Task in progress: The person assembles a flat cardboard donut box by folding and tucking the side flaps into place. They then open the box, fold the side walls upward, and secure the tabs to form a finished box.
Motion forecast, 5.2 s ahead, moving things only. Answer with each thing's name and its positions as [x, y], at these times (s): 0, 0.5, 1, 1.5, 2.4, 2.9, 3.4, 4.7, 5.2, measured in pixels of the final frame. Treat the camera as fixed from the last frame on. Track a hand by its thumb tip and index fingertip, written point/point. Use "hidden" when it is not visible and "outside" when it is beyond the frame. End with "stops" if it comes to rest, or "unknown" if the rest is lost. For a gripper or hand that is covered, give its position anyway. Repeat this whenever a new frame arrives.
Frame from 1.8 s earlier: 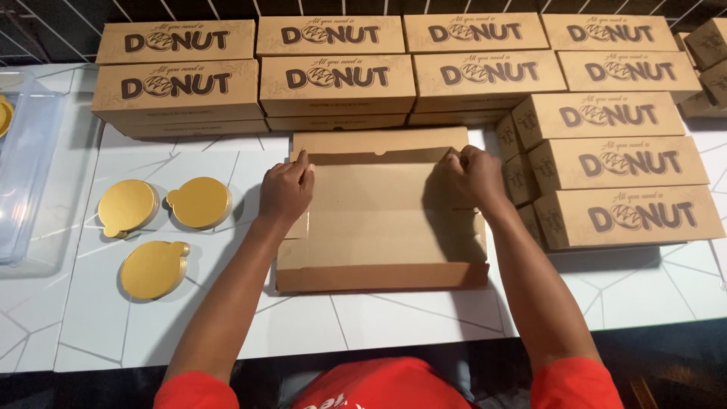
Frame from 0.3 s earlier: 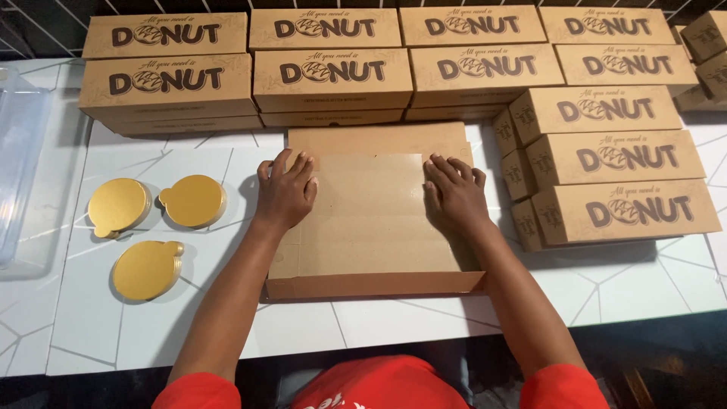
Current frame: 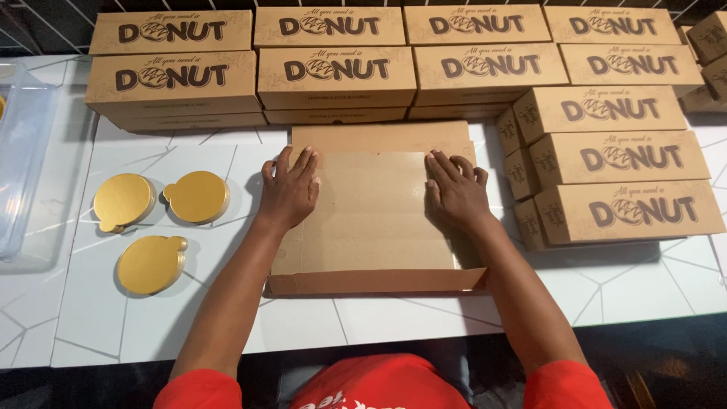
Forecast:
left hand: [315, 179]/[315, 159] [314, 178]/[314, 161] [306, 184]/[296, 168] [312, 196]/[292, 166] [319, 197]/[317, 169] [320, 196]/[306, 166] [324, 186]/[313, 158] [318, 201]/[319, 170] [319, 180]/[319, 166]
right hand: [430, 182]/[429, 161] [430, 182]/[427, 165] [435, 181]/[454, 160] [447, 196]/[468, 161] [426, 195]/[425, 169] [421, 192]/[423, 167] [428, 183]/[428, 160] [424, 191]/[427, 159] [429, 185]/[423, 160]

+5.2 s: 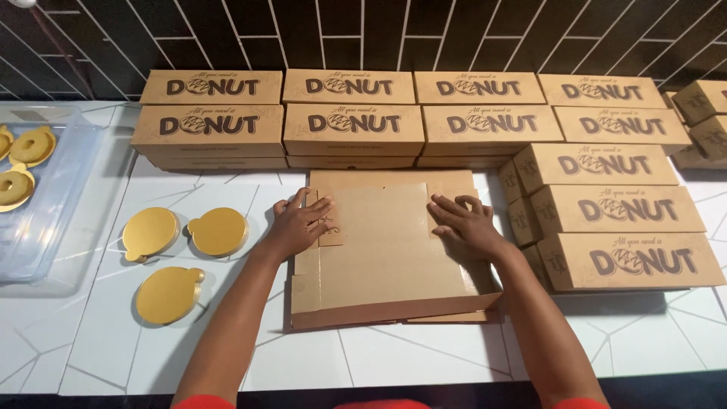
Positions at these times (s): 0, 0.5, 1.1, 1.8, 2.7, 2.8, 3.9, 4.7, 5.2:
left hand: [332, 221]/[333, 207] [306, 246]/[294, 231] [325, 259]/[315, 238] [336, 260]/[336, 233] [336, 243]/[336, 233] [338, 253]/[337, 233] [341, 245]/[335, 224] [339, 262]/[338, 227] [326, 319]/[293, 261]
right hand: [436, 229]/[431, 205] [462, 258]/[482, 219] [466, 266]/[470, 241] [448, 259]/[446, 219] [445, 244]/[442, 229] [444, 251]/[441, 229] [440, 253]/[441, 228] [440, 266]/[440, 227] [472, 312]/[479, 258]

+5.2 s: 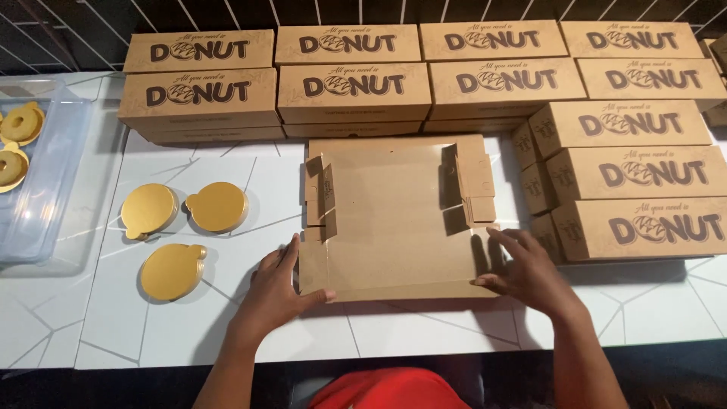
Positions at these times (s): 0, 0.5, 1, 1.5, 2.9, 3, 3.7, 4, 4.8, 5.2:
left hand: [331, 292]/[295, 235] [332, 306]/[297, 247] [339, 287]/[344, 256] [339, 274]/[344, 248] [339, 267]/[332, 224] [338, 246]/[331, 224] [337, 238]/[332, 223] [334, 237]/[331, 223] [335, 228]/[329, 217] [342, 280]/[330, 219]
right hand: [481, 282]/[489, 228] [469, 282]/[499, 241] [484, 275]/[498, 239] [466, 270]/[457, 248] [463, 266]/[452, 221] [461, 252]/[453, 221] [455, 257]/[450, 226] [453, 244]/[450, 224] [459, 230]/[454, 217] [448, 283]/[444, 223]

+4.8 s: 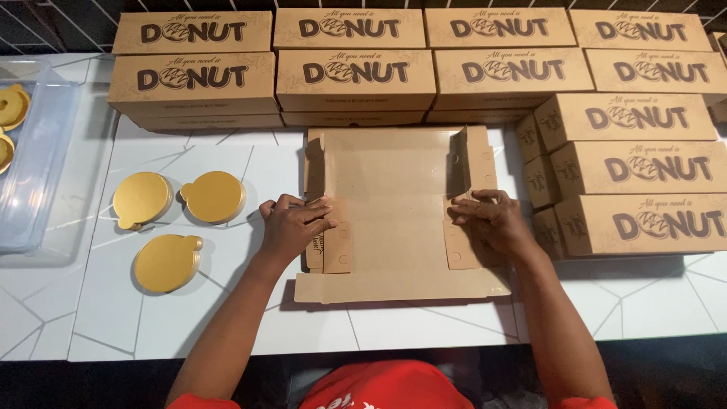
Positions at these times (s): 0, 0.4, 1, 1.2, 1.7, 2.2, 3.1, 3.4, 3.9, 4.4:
left hand: [335, 220]/[328, 210] [342, 274]/[329, 211] [310, 255]/[304, 243] [312, 285]/[296, 266] [325, 277]/[319, 259] [344, 298]/[342, 272] [345, 278]/[342, 272] [342, 275]/[342, 267] [346, 275]/[355, 263] [324, 290]/[323, 243]
right hand: [460, 224]/[455, 210] [449, 278]/[445, 217] [502, 243]/[490, 225] [490, 277]/[499, 254] [483, 278]/[501, 251] [455, 295]/[457, 265] [464, 289]/[447, 261] [465, 291]/[454, 265] [468, 287]/[457, 262] [488, 288]/[487, 255]

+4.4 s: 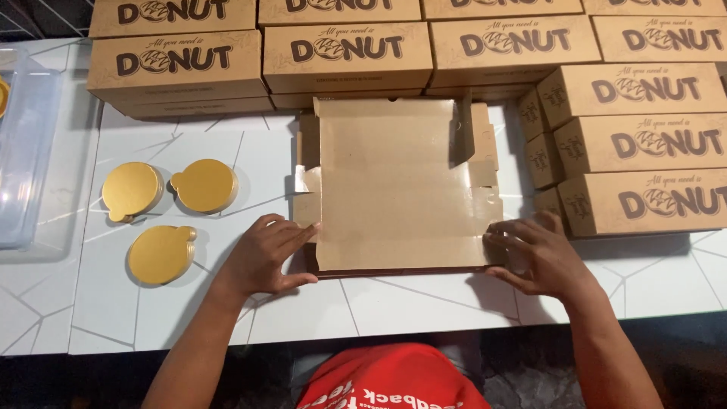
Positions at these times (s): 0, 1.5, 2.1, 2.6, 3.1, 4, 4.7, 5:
unfolded cardboard donut box: [394, 186] [392, 170] stops
left hand: [320, 278]/[318, 230] [335, 244]/[315, 211] [332, 244]/[309, 205] [322, 244]/[312, 209] [299, 222]/[294, 204] [309, 223]/[306, 208] [318, 225]/[309, 206] [318, 224]/[308, 204]
right hand: [487, 272]/[486, 238] [458, 239]/[469, 206] [397, 247]/[399, 222] [352, 239]/[347, 235] [334, 241]/[334, 238] [326, 243]/[323, 232] [333, 239]/[327, 227] [337, 236]/[335, 231]

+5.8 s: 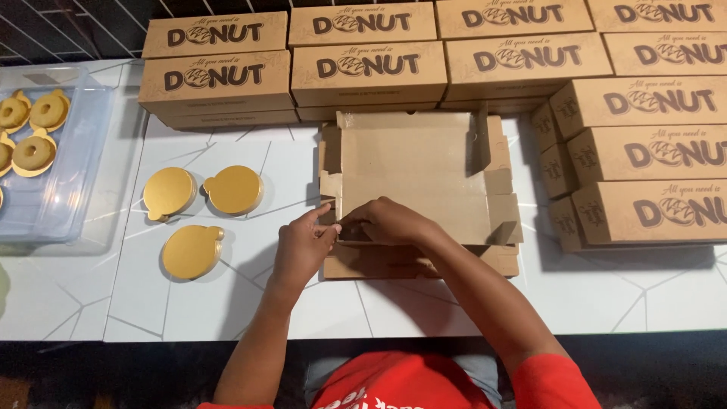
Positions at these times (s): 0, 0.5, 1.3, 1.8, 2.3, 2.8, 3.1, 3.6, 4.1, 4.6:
left hand: [335, 228]/[328, 208] [334, 228]/[324, 196] [349, 252]/[349, 255] [349, 261]/[349, 263] [410, 257]/[405, 236] [447, 241]/[433, 236] [473, 234]/[486, 220] [479, 225]/[482, 224] [481, 221]/[477, 228] [476, 220]/[474, 229]
right hand: [359, 226]/[341, 227] [365, 261]/[361, 237] [397, 248]/[396, 234] [474, 253]/[462, 236] [470, 250]/[459, 230] [496, 253]/[529, 207] [489, 251]/[508, 211] [517, 233]/[517, 217] [506, 229]/[511, 210] [501, 230]/[507, 209]

